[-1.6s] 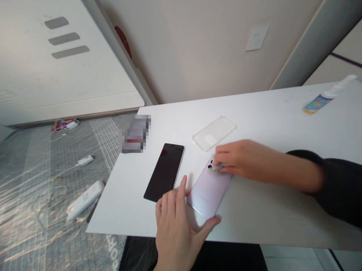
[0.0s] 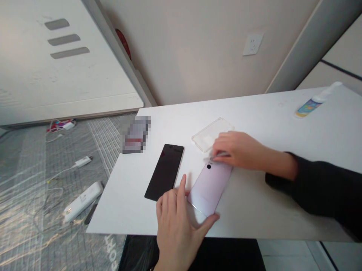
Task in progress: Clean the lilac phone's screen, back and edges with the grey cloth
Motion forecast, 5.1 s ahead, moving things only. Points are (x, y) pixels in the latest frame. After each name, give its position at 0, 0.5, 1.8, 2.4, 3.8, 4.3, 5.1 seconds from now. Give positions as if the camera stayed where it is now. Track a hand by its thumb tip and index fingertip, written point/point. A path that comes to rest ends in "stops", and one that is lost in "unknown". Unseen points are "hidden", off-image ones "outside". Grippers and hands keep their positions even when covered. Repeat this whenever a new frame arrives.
grey cloth: (210, 158) (196, 198) (214, 155) (202, 195) (202, 197) (207, 192) (207, 209)
right hand: (210, 175)/(215, 175) (204, 180)/(210, 183) (212, 175)/(219, 179) (210, 178)/(217, 182) (210, 185)/(216, 188) (211, 187)/(214, 190) (214, 190)/(214, 194)

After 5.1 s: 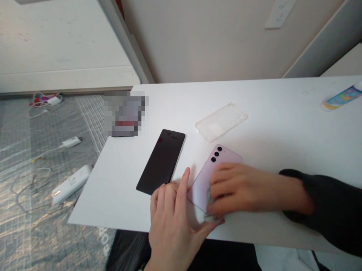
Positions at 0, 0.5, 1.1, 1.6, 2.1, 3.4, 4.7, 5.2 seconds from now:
lilac phone: (210, 179) (213, 179) (210, 178) (208, 179) (210, 181) (209, 180) (208, 171) (207, 229)
grey cloth: (210, 206) (221, 200) (236, 162) (218, 208) (220, 184) (221, 159) (204, 202) (255, 234)
left hand: (221, 213)/(187, 170) (219, 212)/(189, 171) (210, 206)/(194, 176) (210, 207)/(195, 176) (212, 208)/(195, 176) (202, 203)/(203, 189) (203, 201)/(200, 190) (197, 241)/(208, 242)
right hand: (220, 186)/(218, 189) (225, 188)/(223, 184) (229, 188)/(230, 178) (228, 194)/(230, 183) (223, 187)/(224, 179) (222, 177)/(224, 175) (221, 177)/(213, 174) outside/(223, 244)

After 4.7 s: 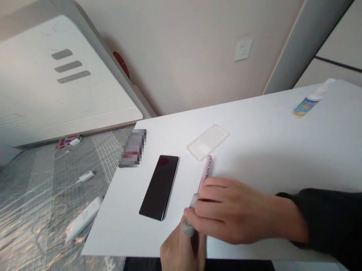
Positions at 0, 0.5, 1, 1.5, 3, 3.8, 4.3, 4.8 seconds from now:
lilac phone: (201, 188) (189, 238) (202, 221) (207, 207) (208, 239) (215, 241) (217, 219) (218, 204)
grey cloth: (191, 217) (203, 229) (217, 196) (216, 194) (216, 222) (228, 225) (235, 220) (241, 215)
left hand: (198, 219)/(195, 208) (183, 251)/(188, 248) (204, 237)/(204, 223) (203, 210)/(205, 190) (209, 221)/(212, 197) (204, 222)/(213, 195) unknown
right hand: (203, 192)/(200, 190) (204, 260)/(182, 237) (214, 204)/(201, 194) (213, 198)/(198, 186) (203, 229)/(190, 215) (221, 240)/(213, 262) unknown

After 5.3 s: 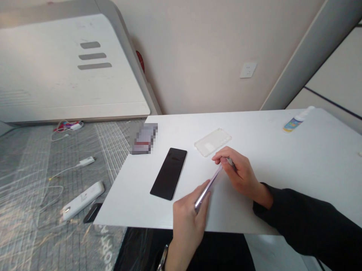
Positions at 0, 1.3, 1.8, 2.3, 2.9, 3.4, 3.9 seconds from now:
lilac phone: (209, 187) (211, 177) (209, 176) (212, 172) (193, 178) (190, 182) (201, 184)
grey cloth: (229, 160) (210, 176) (205, 174) (196, 180) (184, 187) (202, 158) (197, 202)
left hand: (208, 194)/(212, 182) (205, 198)/(211, 179) (205, 198)/(211, 180) (203, 199)/(210, 187) (169, 185)/(188, 174) (171, 185)/(184, 171) (178, 188)/(192, 176)
right hand: (222, 160)/(214, 163) (212, 212)/(187, 201) (208, 217)/(181, 197) (198, 221)/(179, 196) (187, 196)/(170, 174) (198, 184)/(184, 163) (195, 217)/(185, 170)

